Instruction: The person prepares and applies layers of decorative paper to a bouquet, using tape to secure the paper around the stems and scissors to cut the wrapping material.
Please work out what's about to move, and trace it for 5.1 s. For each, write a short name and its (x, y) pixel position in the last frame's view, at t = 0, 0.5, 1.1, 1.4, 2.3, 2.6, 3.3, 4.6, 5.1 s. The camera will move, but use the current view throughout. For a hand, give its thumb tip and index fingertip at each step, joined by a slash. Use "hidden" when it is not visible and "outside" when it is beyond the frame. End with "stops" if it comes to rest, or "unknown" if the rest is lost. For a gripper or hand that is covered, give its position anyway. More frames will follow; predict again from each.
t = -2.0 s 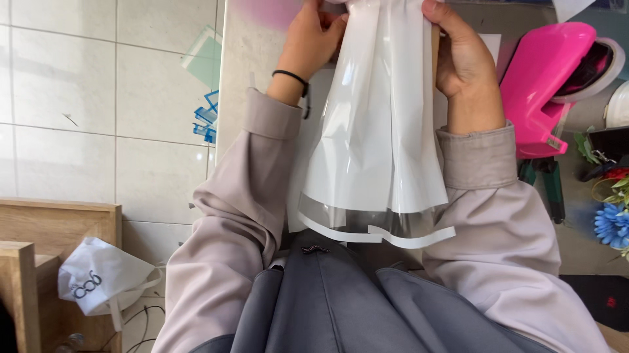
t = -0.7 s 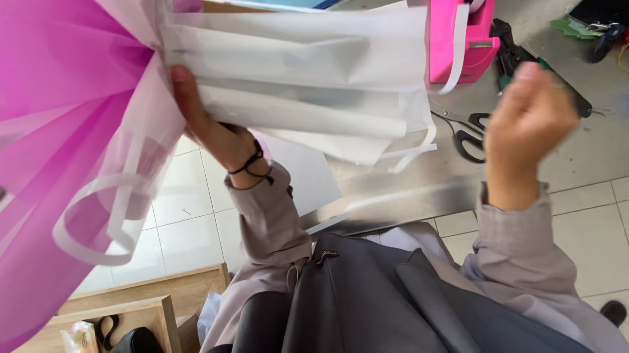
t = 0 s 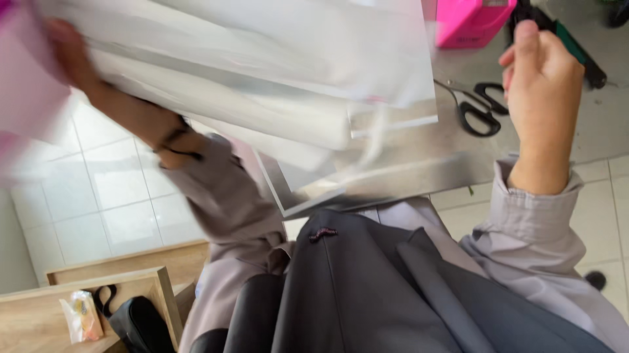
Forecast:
bouquet wrapped in pink and white paper: (147, 54) (121, 133) (276, 115) (282, 110) (286, 158) stops
white wrapping sheet with clear border: (388, 49) (388, 49) (372, 73) (376, 79) (435, 96) (411, 109) (418, 123) (411, 122) (401, 110)
translucent white wrapping sheet: (300, 181) (276, 118) (329, 103) (329, 103) (329, 103) hidden hidden hidden hidden
black-handled scissors: (467, 100) (467, 100) (467, 100) (467, 100) (467, 100) (467, 90) (503, 119) (500, 142) (448, 80)
left hand: (68, 36)/(48, 13) (57, 83)/(77, 61) (240, 47)/(251, 42) (261, 45)/(258, 58) (474, 191)/(468, 123) (442, 164)/(431, 136) (436, 144)/(434, 143) (446, 118)/(405, 98) (454, 131)/(404, 99)
right hand: (518, 29)/(501, 72) (304, 192)/(288, 160) (409, 127)/(387, 108) (417, 121)/(400, 108) (439, 174)/(427, 155) (479, 122)/(475, 108) (529, 146)/(517, 104) (499, 167)/(512, 141) (444, 117)/(438, 73)

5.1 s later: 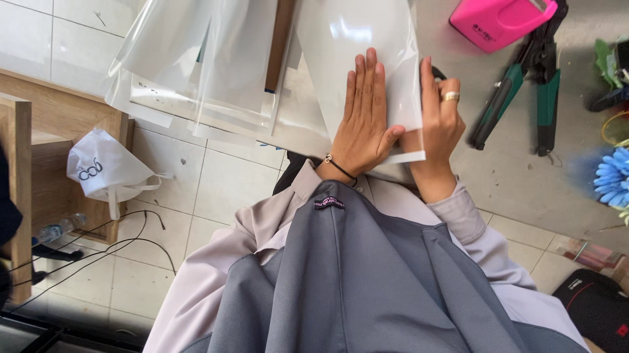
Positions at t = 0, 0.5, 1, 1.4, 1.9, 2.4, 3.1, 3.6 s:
white wrapping sheet with clear border: (364, 64) (351, 37) (350, 38) (379, 50) (410, 67) (485, 64) (483, 72) (470, 65)
black-handled scissors: (432, 71) outside outside (425, 7) stops
left hand: (405, 130)/(381, 67) (405, 127)/(386, 65) (401, 130)/(382, 67) (389, 107)/(317, 42) (325, 76)/(330, 73) (417, 78)/(431, 66) (415, 127)/(422, 85) (408, 114)/(403, 75)
right hand: (405, 110)/(428, 61) outside (377, 18)/(405, 19) (414, 41)/(432, 40) (467, 112)/(488, 76) (473, 94)/(512, 53) (437, 128)/(449, 104) (428, 107)/(450, 92)

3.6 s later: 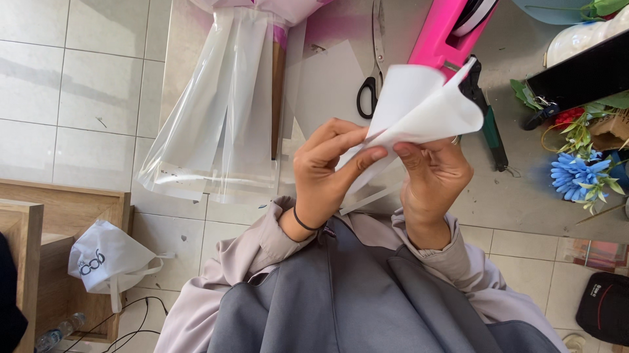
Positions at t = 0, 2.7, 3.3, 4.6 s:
white wrapping sheet with clear border: (418, 113) hidden (266, 98) (196, 112)
left hand: (384, 152)/(373, 127) (403, 194)/(443, 190) (361, 140)/(357, 140) (346, 120)/(339, 129)

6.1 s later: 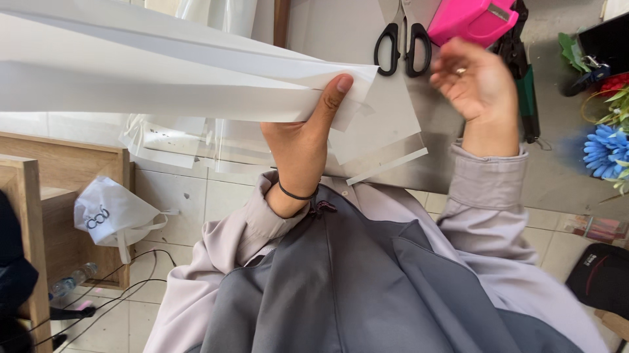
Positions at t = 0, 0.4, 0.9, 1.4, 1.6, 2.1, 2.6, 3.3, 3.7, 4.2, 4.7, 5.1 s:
bouquet wrapped in pink and white paper: (206, 132) (206, 132) (206, 132) (206, 132) (206, 132) (206, 132) (206, 132) outside outside outside outside outside
white wrapping sheet with clear border: (167, 69) (163, 61) (183, 74) (257, 63) (314, 74) (297, 64) (285, 57) (275, 82) (268, 85) (278, 79) stops
left hand: (341, 80)/(336, 77) (351, 81)/(345, 78) (356, 103)/(353, 106) (384, 123)/(387, 118) (411, 146)/(398, 152) (399, 181)/(398, 255) outside outside outside outside stops
right hand: (453, 44)/(450, 50) (395, 127)/(438, 68) (369, 123)/(384, 121) (400, 154)/(436, 120) (423, 174)/(480, 169) unknown

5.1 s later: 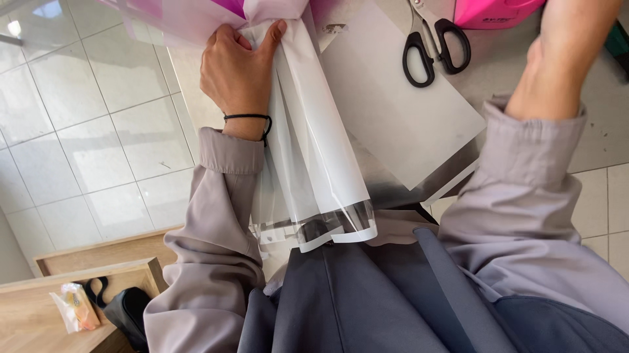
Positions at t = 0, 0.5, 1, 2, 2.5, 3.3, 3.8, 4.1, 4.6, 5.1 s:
bouquet wrapped in pink and white paper: (285, 69) (286, 60) (288, 49) (285, 54) (293, 105) (293, 106) (297, 106) (282, 81) (279, 68) (281, 67)
left hand: (283, 23)/(247, 53) (285, 21)/(250, 54) (285, 21)/(247, 55) (284, 22)/(246, 56) (274, 25)/(246, 58) (271, 29)/(247, 64) (284, 29)/(253, 63) (279, 20)/(246, 59) (257, 25)/(250, 45) (267, 29)/(254, 58)
right hand: outside (439, 41)/(441, 46) (301, 21)/(312, 21) (297, 30)/(309, 27) outside (530, 11)/(527, 24) (375, 49)/(378, 54) (286, 23)/(289, 30) (281, 24)/(292, 25) (284, 26)/(298, 26)

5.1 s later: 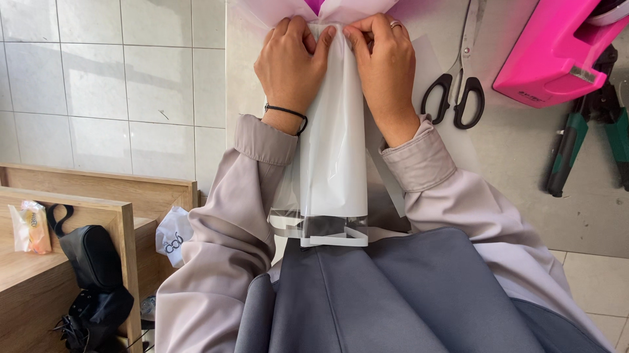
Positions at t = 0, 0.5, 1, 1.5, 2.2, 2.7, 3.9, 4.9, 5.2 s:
bouquet wrapped in pink and white paper: (332, 69) (334, 67) (343, 71) (340, 64) (321, 62) (325, 61) (326, 62) (335, 53) (331, 53)
white wrapping sheet with clear border: (334, 132) (340, 137) (339, 141) (337, 138) (323, 138) (324, 139) (324, 138) (339, 131) (327, 150)
left hand: (329, 28)/(307, 49) (332, 32)/(316, 48) (346, 55)/(343, 37) (334, 40)/(339, 34) (334, 37)/(252, 46) (338, 39)/(305, 31) (341, 38)/(309, 19) (350, 25)/(328, 25) (323, 27)/(314, 23)
right hand: (346, 31)/(359, 35) (344, 32)/(360, 37) (362, 33)/(391, 34) (390, 58)/(381, 44) (579, 49)/(580, 86) (560, 103)/(545, 115) (424, 94)/(429, 102) (358, 31)/(373, 35) (364, 31)/(386, 32)

